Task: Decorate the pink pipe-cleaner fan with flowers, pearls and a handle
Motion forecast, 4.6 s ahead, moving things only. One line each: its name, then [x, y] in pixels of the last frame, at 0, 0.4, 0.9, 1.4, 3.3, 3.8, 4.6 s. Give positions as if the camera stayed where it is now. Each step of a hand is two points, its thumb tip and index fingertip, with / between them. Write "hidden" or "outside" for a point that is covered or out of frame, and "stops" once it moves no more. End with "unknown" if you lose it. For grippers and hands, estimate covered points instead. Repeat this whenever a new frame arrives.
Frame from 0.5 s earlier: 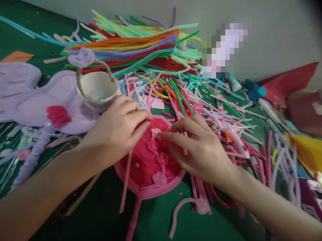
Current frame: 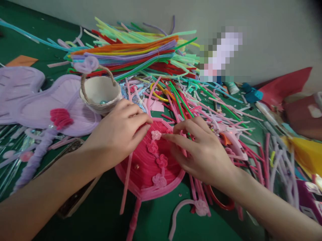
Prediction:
left hand: [150, 125]/[150, 125] [150, 125]/[150, 125] [150, 125]/[151, 125] [151, 125]/[151, 125] [78, 173]/[79, 184] [144, 150]/[142, 157] [151, 147]/[153, 148]
right hand: [172, 141]/[163, 138] [168, 141]/[161, 140] [167, 142]/[159, 142] [159, 139]/[156, 143] [208, 208]/[198, 192] [204, 198]/[197, 189] [192, 172]/[183, 168]

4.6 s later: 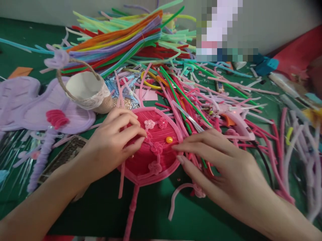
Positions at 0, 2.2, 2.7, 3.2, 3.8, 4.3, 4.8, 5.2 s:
pink hot glue gun: [238, 124] [238, 124] [236, 117] [294, 98] [206, 132] [206, 133] [208, 134] [214, 129]
right hand: [182, 156]/[174, 153] [190, 162]/[189, 160] [223, 123]/[237, 126] [264, 115]/[288, 113] [202, 146]/[215, 137] [203, 147]/[216, 139] [203, 147]/[218, 139] [204, 144]/[223, 137]

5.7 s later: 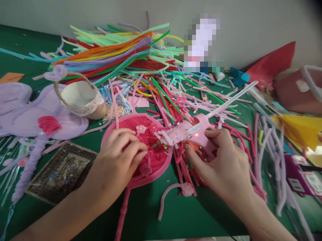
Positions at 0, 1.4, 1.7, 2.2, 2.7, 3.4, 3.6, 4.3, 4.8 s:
pink hot glue gun: [193, 132] [195, 131] [196, 130] [201, 129] [217, 146] [185, 122] [187, 121] stops
right hand: [187, 144]/[204, 139] [189, 143]/[206, 139] [189, 144]/[207, 140] [192, 141]/[213, 139] [199, 158]/[228, 157] [178, 136]/[201, 131] [179, 135]/[202, 131] [179, 137]/[202, 133] [179, 138]/[200, 132]

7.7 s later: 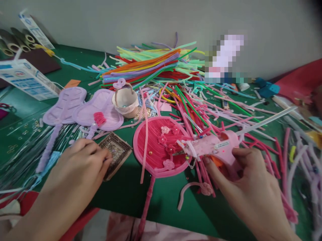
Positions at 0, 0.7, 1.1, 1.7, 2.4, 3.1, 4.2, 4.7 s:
pink hot glue gun: [217, 147] [215, 147] [215, 147] [215, 150] [218, 152] [214, 154] [211, 156] [233, 148]
tiny pearl bead: hidden hidden hidden hidden hidden hidden [146, 161] [158, 162]
right hand: [204, 159]/[228, 156] [203, 159]/[226, 156] [203, 159]/[225, 158] [204, 163]/[226, 159] [204, 166]/[227, 162] [210, 168]/[225, 161] [214, 168]/[223, 164] [216, 161]/[244, 160]

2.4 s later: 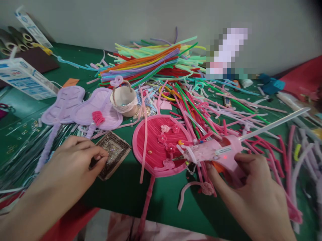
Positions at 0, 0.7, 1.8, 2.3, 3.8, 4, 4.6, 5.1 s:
pink hot glue gun: [219, 151] [215, 153] [212, 155] [235, 147] [233, 146] [231, 146] [249, 141] [248, 145]
tiny pearl bead: hidden hidden [145, 160] [158, 162] [170, 162] stops
right hand: [205, 165]/[229, 161] [211, 167]/[226, 160] [215, 168]/[224, 163] [217, 161]/[246, 159] [219, 157]/[244, 156] [218, 157]/[242, 156] [231, 150]/[259, 152] [240, 145]/[242, 143]

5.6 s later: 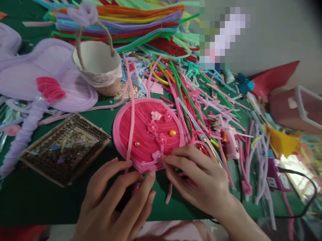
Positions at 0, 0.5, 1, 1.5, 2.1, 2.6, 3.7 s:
left hand: [141, 191]/[152, 179] [137, 170]/[131, 169] [128, 179]/[135, 192] [139, 182]/[147, 180] [152, 181]/[160, 165] stops
right hand: [171, 163]/[164, 164] [199, 157]/[197, 155] [213, 144]/[202, 142] unknown

